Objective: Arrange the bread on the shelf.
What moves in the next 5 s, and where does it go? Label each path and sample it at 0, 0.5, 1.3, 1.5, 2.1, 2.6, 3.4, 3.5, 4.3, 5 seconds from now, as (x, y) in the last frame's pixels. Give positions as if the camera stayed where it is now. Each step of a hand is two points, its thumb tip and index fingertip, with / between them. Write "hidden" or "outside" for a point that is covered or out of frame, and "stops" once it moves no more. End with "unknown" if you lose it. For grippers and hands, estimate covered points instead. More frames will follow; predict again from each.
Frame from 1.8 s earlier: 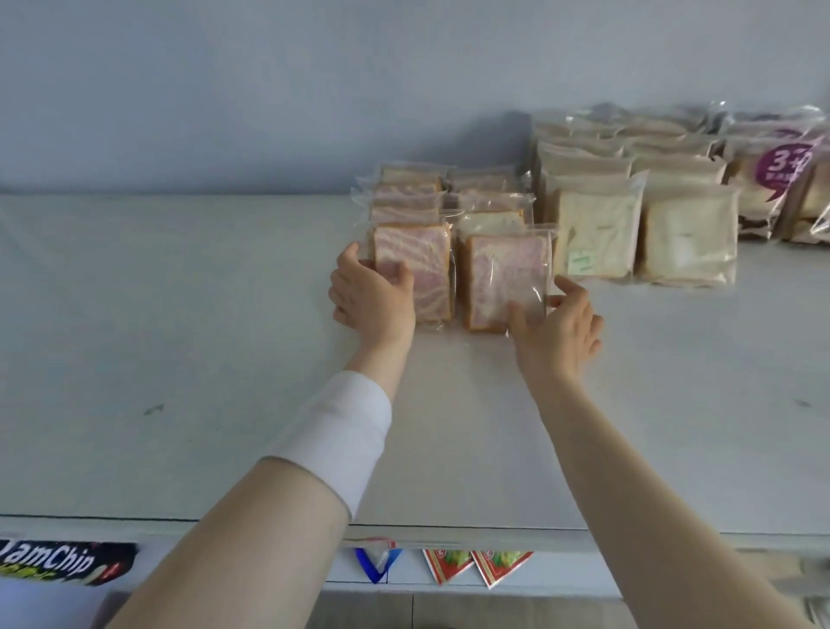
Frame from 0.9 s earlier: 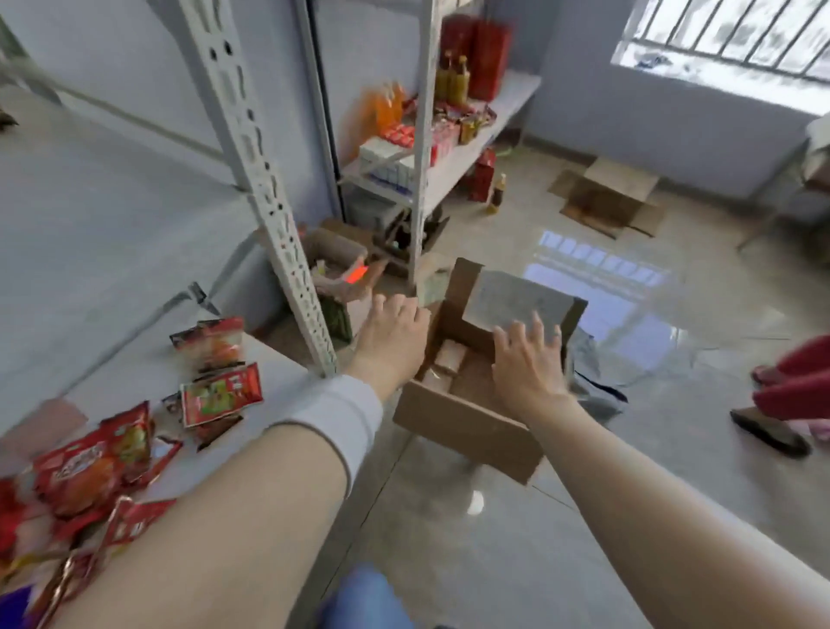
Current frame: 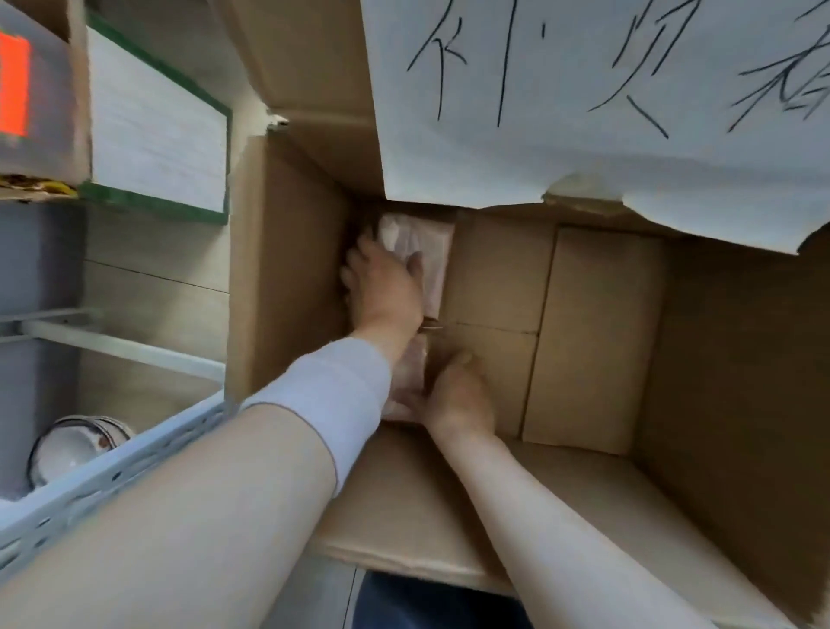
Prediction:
wrapped purple sandwich: (409, 376) (550, 417) hidden hidden hidden hidden hidden hidden hidden hidden
right hand: (397, 389)/(450, 363) (548, 437)/(582, 420) unknown

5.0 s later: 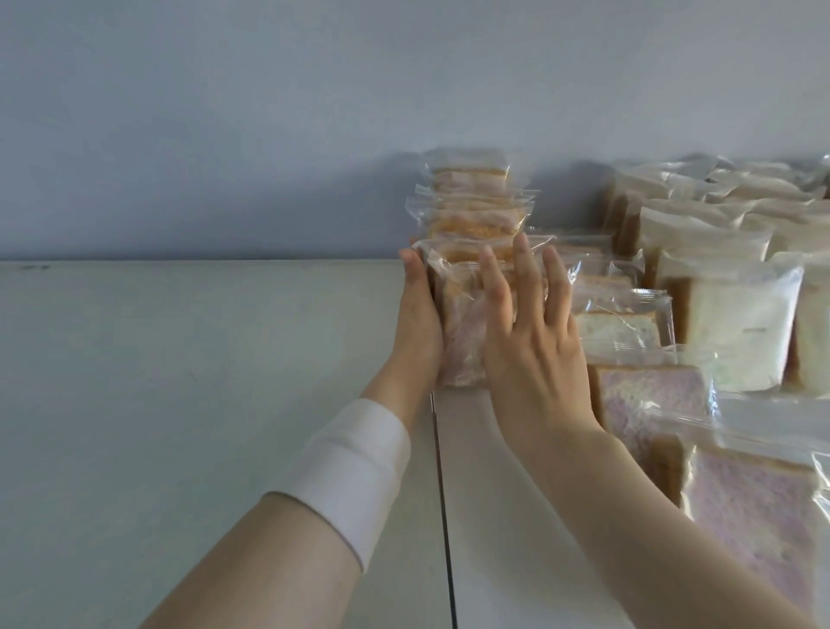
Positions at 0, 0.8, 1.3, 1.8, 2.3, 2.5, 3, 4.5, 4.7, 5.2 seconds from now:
wrapped purple-and-white marbled sandwich: (467, 324) (500, 336) (500, 336) (500, 336) (500, 336) (500, 336) (500, 336) (502, 316) (500, 310) (495, 319)
wrapped purple sandwich: (748, 519) (742, 556) (688, 478) (681, 476) (623, 431) (634, 381) (603, 353) (609, 336) (594, 327) (597, 332)
wrapped purple-striped sandwich: (467, 253) hidden hidden hidden (520, 248) stops
wrapped purple sandwich: (648, 405) (648, 405) (613, 370) (622, 368) (595, 337) (608, 300) (592, 270) stops
left hand: (406, 248)/(491, 259) (588, 164)/(564, 142) (578, 215)/(535, 227) (574, 222)/(538, 227) (597, 204)/(567, 207) (590, 185)/(566, 183) (677, 188)/(598, 151) (478, 282)/(409, 251) (468, 261)/(403, 233) (458, 257)/(401, 235)
right hand: (505, 329)/(495, 232) (753, 623)/(645, 387) (644, 433)/(605, 322) (646, 439)/(603, 323) (660, 429)/(612, 338) (628, 351)/(605, 253) (618, 348)/(612, 241) (566, 367)/(690, 306) (549, 354)/(651, 293) (550, 363)/(650, 297)

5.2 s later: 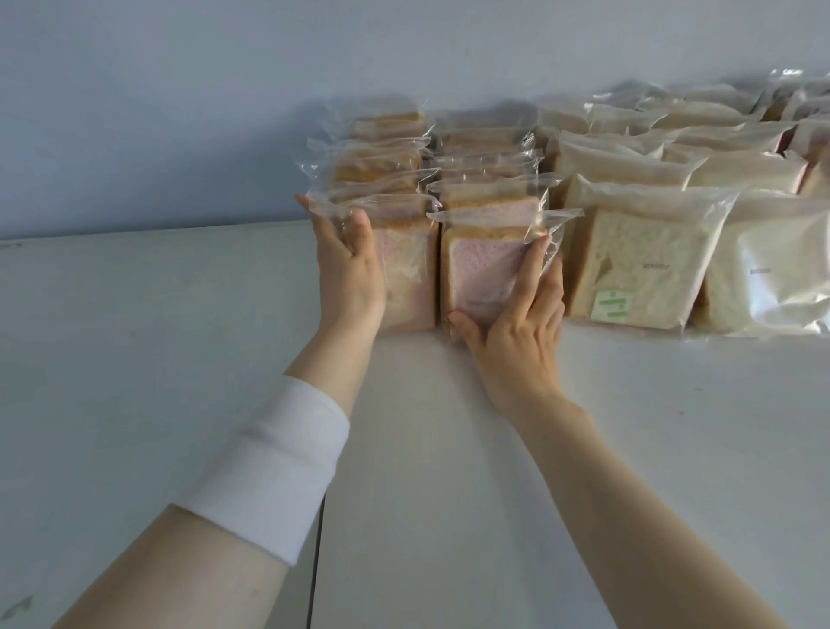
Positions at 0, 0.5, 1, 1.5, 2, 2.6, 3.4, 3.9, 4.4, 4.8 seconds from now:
wrapped purple-and-white marbled sandwich: (398, 270) (364, 248) (364, 248) (392, 273) (401, 270) (401, 270) hidden hidden hidden hidden
wrapped purple sandwich: (493, 276) (499, 289) (497, 286) (489, 272) (506, 302) stops
wrapped white bread with green sticker: (645, 262) (645, 262) (645, 262) (645, 262) (645, 262) (619, 253) (654, 270) (654, 270) (626, 256) (614, 246)
wrapped white bread: (768, 270) (768, 270) (768, 270) (768, 270) (768, 270) (751, 265) (730, 236) (716, 229) (748, 223) (721, 226)
left hand: (350, 210)/(302, 193) (515, 283)/(516, 168) (483, 261)/(477, 139) (376, 273)/(392, 205) (535, 204)/(528, 115) (640, 235)/(641, 141) (763, 235)/(767, 168) (712, 249)/(745, 139) (626, 272)/(640, 146) (604, 258)/(643, 149)
right hand: (448, 309)/(530, 237) (493, 352)/(555, 282) (488, 341)/(560, 264) (433, 317)/(505, 226) (575, 311)/(666, 232) (616, 292)/(684, 207) (746, 271)/(780, 236) (700, 275)/(760, 214) (646, 324)/(693, 239) (615, 294)/(658, 250)

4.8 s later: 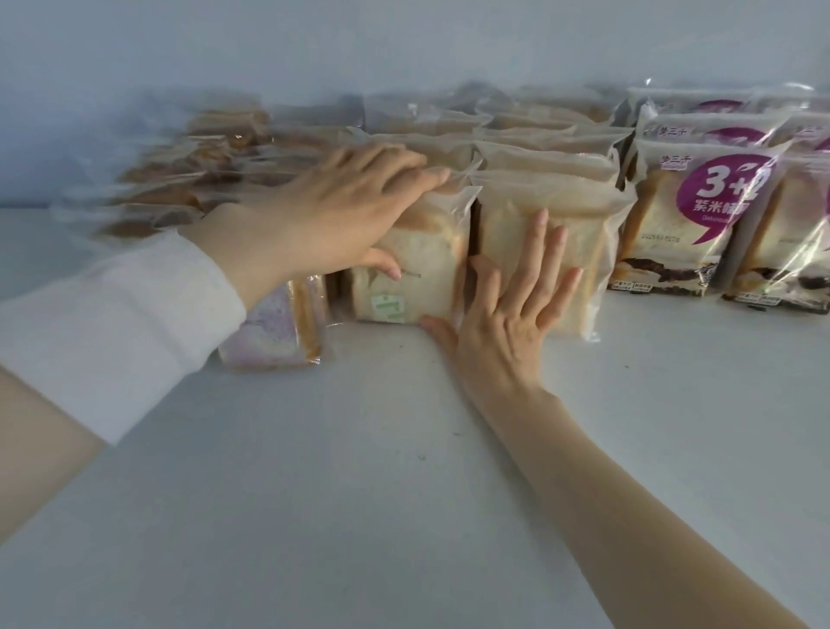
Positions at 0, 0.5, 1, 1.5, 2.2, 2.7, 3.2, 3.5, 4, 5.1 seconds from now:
wrapped white bread with green sticker: (410, 266) (437, 298) stops
wrapped white bread: (545, 253) (542, 276) stops
purple-label 3+2 bread pack: (685, 218) (684, 221) (645, 217) (625, 222) (630, 223) (634, 222) (638, 222) (664, 217) (694, 217) (704, 217)
purple-label 3+2 bread pack: (785, 233) (785, 233) (785, 233) (785, 233) (799, 234) (768, 230) (763, 227) (770, 219) (774, 219) (762, 215)
left hand: (396, 278)/(437, 163) (714, 198)/(732, 90) (695, 206)/(716, 96) (721, 194)/(731, 122) outside (699, 218)/(758, 78) (666, 230)/(702, 129) (711, 181)/(740, 138) (716, 187)/(762, 136) (679, 257)/(730, 138)
right hand: (417, 317)/(476, 274) (684, 282)/(750, 236) (613, 260)/(721, 192) (615, 248)/(675, 190) (770, 253)/(794, 197) (755, 245)/(772, 185) (741, 259)/(792, 196) (751, 258)/(800, 195) (755, 257)/(800, 197) (717, 268)/(783, 213)

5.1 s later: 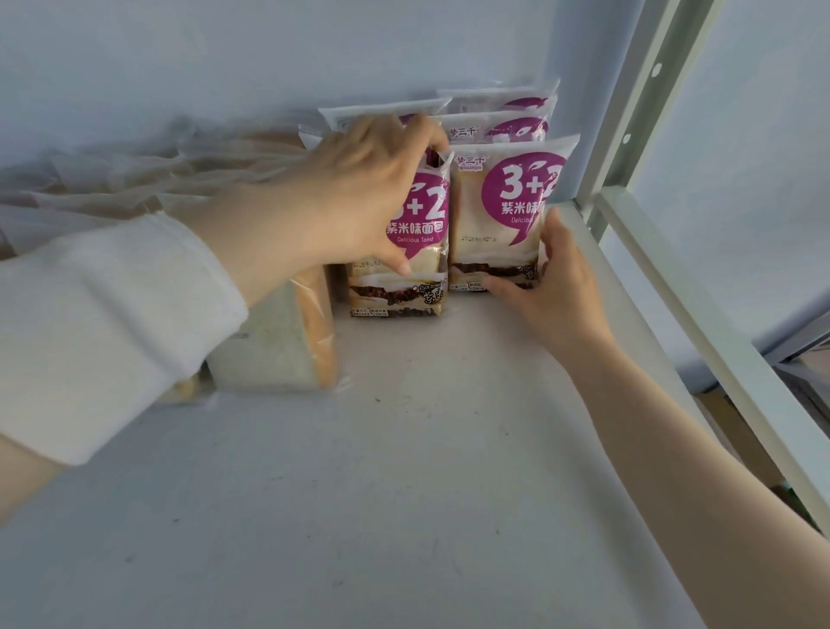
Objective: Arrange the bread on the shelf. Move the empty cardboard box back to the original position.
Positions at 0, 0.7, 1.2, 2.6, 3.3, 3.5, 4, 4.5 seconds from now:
purple-label 3+2 bread pack: (399, 240) (402, 301) (284, 417) hidden hidden hidden hidden hidden
left hand: (413, 277)/(431, 149) (425, 287)/(458, 183) outside outside outside outside outside unknown
right hand: (478, 275)/(536, 208) (512, 316)/(582, 225) outside outside outside unknown

